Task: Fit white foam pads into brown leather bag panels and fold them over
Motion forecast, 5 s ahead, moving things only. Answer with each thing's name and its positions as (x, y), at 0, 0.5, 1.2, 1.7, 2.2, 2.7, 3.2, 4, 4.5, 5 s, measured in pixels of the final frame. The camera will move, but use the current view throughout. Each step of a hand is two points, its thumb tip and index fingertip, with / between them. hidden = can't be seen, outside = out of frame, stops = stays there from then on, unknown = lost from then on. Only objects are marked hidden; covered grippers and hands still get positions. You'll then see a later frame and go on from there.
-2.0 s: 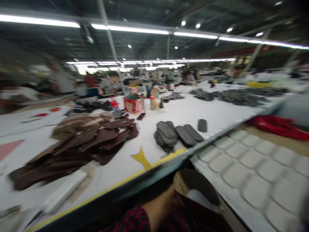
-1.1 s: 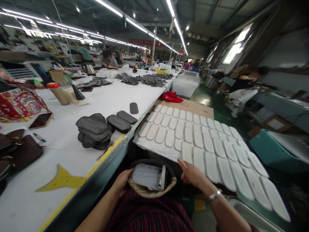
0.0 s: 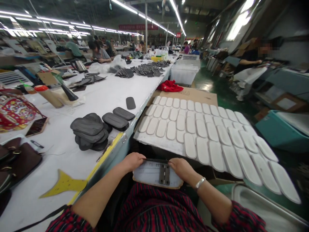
left hand: (144, 161)/(146, 164) (143, 165)/(143, 167) (136, 164)/(137, 168) (142, 162)/(142, 165) (133, 170)/(130, 178) (135, 169)/(133, 178) (134, 167)/(132, 176) (139, 165)/(136, 169) (136, 169)/(133, 175) (132, 170)/(131, 176)
right hand: (169, 163)/(170, 168) (173, 173)/(173, 165) (183, 177)/(182, 181) (173, 162)/(176, 169) (179, 176)/(183, 183) (181, 174)/(182, 185) (183, 178)/(183, 183) (177, 165)/(180, 169) (180, 173)/(183, 181) (179, 171)/(182, 182)

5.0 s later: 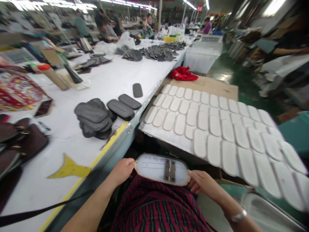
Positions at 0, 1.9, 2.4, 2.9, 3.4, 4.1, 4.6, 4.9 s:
brown leather bag: (162, 171) hidden (168, 168) (168, 168) (165, 179) (164, 176) stops
white oval foam pad: (200, 143) hidden (199, 141) (202, 150) (167, 173) (166, 172) stops

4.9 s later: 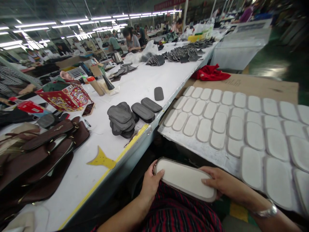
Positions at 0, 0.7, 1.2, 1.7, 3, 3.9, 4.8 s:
left hand: (163, 169)/(158, 160) (172, 194)/(174, 173) (195, 210)/(204, 190) (195, 209)/(203, 193) (199, 215)/(204, 196) (154, 165)/(157, 166) (180, 168)/(181, 152)
right hand: (201, 182)/(195, 176) (203, 181)/(197, 176) (241, 177)/(232, 169) (208, 176)/(205, 175) (219, 195)/(218, 198) (208, 187)/(215, 194) (212, 181)/(207, 167)

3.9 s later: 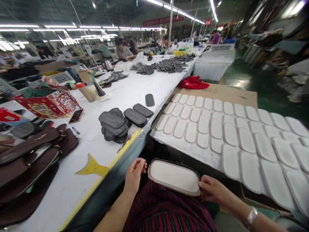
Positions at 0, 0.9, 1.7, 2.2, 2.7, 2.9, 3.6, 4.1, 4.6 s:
left hand: (149, 165)/(151, 167) (172, 166)/(172, 152) (165, 172)/(174, 158) (154, 169)/(161, 160) (155, 169)/(162, 162) (156, 168)/(162, 163) (181, 207)/(181, 185) (181, 193)/(183, 189) (183, 191)/(183, 190)
right hand: (196, 182)/(203, 187) (199, 175)/(195, 164) (192, 157)/(185, 164) (164, 159)/(162, 166) (170, 158)/(168, 165) (172, 162)/(169, 168) (195, 203)/(187, 185) (195, 193)/(192, 196) (193, 192)/(191, 192)

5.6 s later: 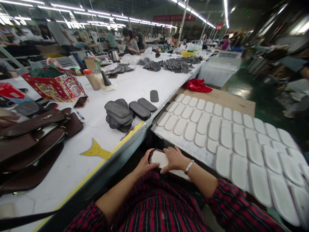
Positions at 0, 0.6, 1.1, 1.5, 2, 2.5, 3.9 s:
left hand: (158, 165)/(154, 150) (154, 161)/(149, 172) (152, 171)/(150, 177) (153, 159)/(152, 176) (157, 171)/(154, 178) (156, 169)/(153, 176) (160, 168)/(155, 164)
right hand: (161, 173)/(163, 151) (157, 165)/(160, 151) (157, 168)/(158, 152) (157, 168)/(159, 150) (157, 168)/(159, 151) (157, 167)/(160, 150) (158, 165)/(160, 153)

